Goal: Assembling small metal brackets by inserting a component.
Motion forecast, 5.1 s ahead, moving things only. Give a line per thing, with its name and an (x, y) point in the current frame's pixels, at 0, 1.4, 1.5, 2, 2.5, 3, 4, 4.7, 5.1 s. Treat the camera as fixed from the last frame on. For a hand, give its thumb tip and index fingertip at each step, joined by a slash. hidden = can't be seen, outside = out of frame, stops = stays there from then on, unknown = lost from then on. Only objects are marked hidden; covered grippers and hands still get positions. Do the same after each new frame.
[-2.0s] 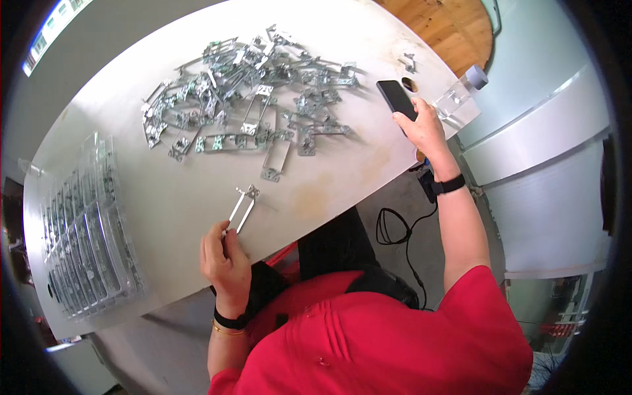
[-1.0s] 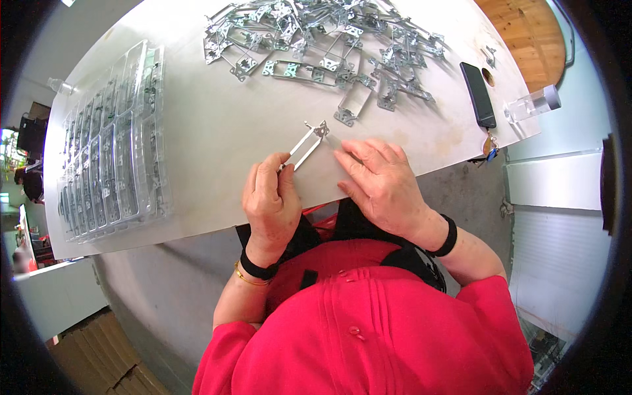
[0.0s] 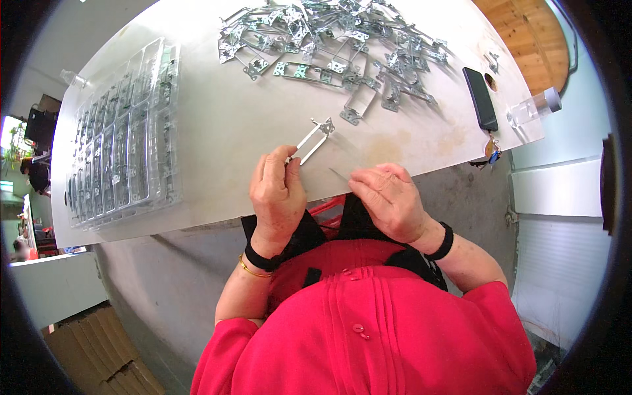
silver metal bracket: (310, 143) (313, 145) (312, 145) (312, 146) (313, 145) (317, 141) (325, 132) (312, 133) (300, 152)
thin metal pin: (339, 175) (338, 135) (336, 136) (340, 134) (341, 134) (341, 135) (362, 132) (366, 128) (353, 132)
right hand: (366, 195)/(355, 184) (348, 141)/(350, 139) (345, 143)/(347, 142) (354, 142)/(354, 139) (352, 139)/(354, 140) (352, 141)/(353, 141) (376, 139)/(371, 138) (379, 136)/(374, 137) (366, 142)/(364, 141)

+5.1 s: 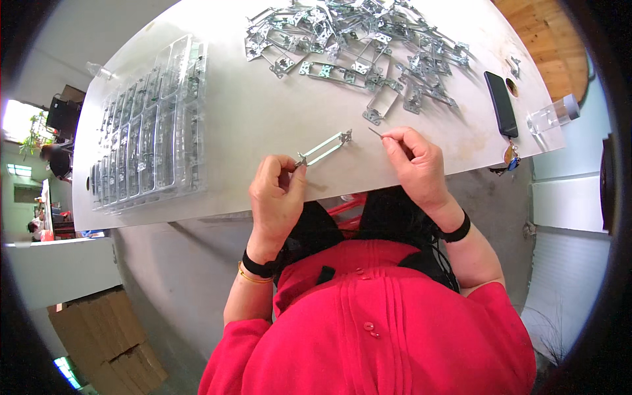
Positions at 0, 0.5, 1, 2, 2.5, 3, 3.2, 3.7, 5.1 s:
thin metal pin: (375, 132) (352, 137) (353, 140) (353, 140) (360, 139) stops
right hand: (388, 143)/(386, 141) (361, 149)/(361, 139) (360, 150)/(360, 141) (361, 152)/(361, 142) (369, 153)/(368, 145) stops

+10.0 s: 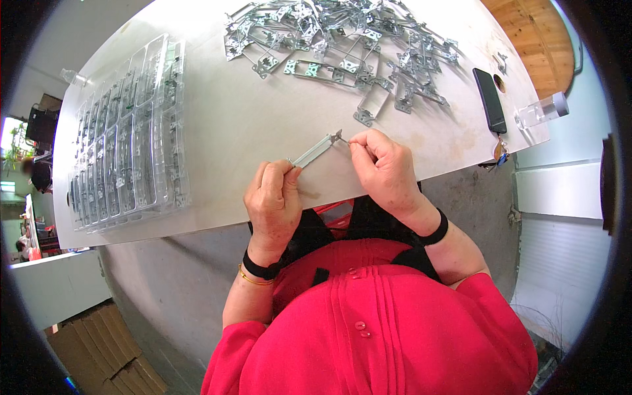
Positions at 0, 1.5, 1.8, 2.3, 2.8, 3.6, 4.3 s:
silver metal bracket: (314, 151) (314, 145) (313, 146) (316, 149) (315, 149) (297, 148) (306, 149)
thin metal pin: (345, 140) (345, 135) (344, 134) (345, 140) (350, 140) (354, 141) (368, 140)
left hand: (294, 167)/(289, 169) (292, 158)/(288, 161) (292, 159)/(288, 162) (292, 161)/(287, 163) (299, 171)/(284, 160) (273, 167)/(271, 165) (295, 168)/(288, 157)
right hand: (355, 145)/(355, 147) (355, 136)/(354, 137) (354, 135)/(353, 135) (355, 141)/(355, 142) (363, 144)/(363, 148) (369, 146)/(365, 149) (381, 143)/(377, 146)

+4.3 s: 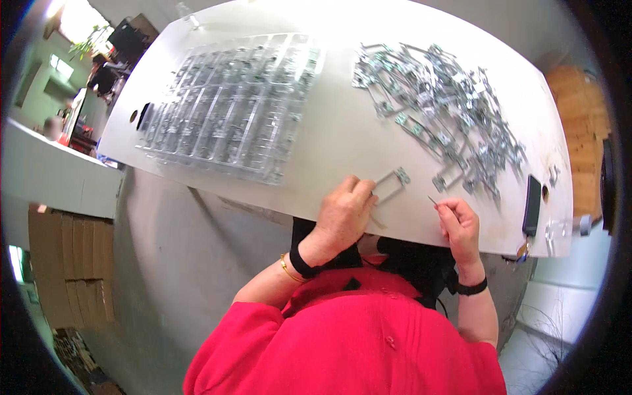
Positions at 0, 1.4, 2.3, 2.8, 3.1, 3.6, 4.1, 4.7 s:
silver metal bracket: (388, 187) (379, 174) hidden hidden hidden hidden hidden hidden
thin metal pin: (433, 200) (428, 201) (420, 201) (421, 200) (420, 201) (421, 201) (421, 199) (457, 207)
left hand: (373, 198)/(372, 187) (368, 190)/(365, 188) (256, 50)/(257, 58) (260, 59)/(260, 64) (260, 64)/(259, 70) (262, 54)/(260, 58) (267, 46)/(266, 44) (455, 205)/(449, 206)
right hand: (441, 208)/(437, 208) (436, 206)/(434, 207) (429, 206)/(426, 208) (429, 207)/(425, 208) (429, 207)/(425, 208) (430, 207)/(426, 208) (431, 205)/(426, 207) (464, 214)/(461, 214)

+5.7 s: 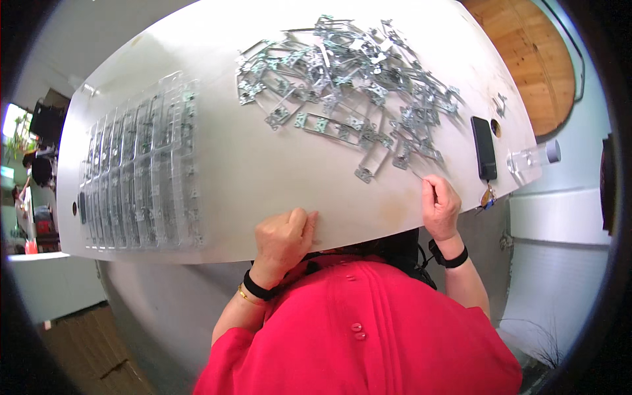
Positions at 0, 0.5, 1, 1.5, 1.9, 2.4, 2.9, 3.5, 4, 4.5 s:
thin metal pin: (418, 176) (411, 178) (406, 181) (404, 184) (406, 184) (406, 184) (407, 184) (404, 181) (408, 179) hidden
silver metal bracket: (373, 159) (373, 159) (378, 158) (354, 156) (357, 157) stops
silver metal bracket: hidden (412, 134) (412, 134) (412, 134) (412, 134) (406, 135) (406, 139) (410, 144) (365, 187) (361, 187)
left hand: (314, 215)/(299, 230) (326, 205)/(312, 218) (364, 178)/(358, 169) (331, 174)/(329, 162) (371, 150)/(375, 137) (376, 141)/(386, 134) (381, 141)/(390, 137) (381, 152)/(393, 146) (342, 197)/(351, 189) (316, 199)/(313, 183)
right hand: (427, 183)/(428, 181) (419, 184)/(421, 183) (412, 189)/(417, 186) (410, 193)/(415, 188) (410, 194)/(415, 190) (410, 194)/(414, 193) (411, 195)/(415, 192) (409, 192)/(414, 187) (414, 186)/(418, 186) unknown

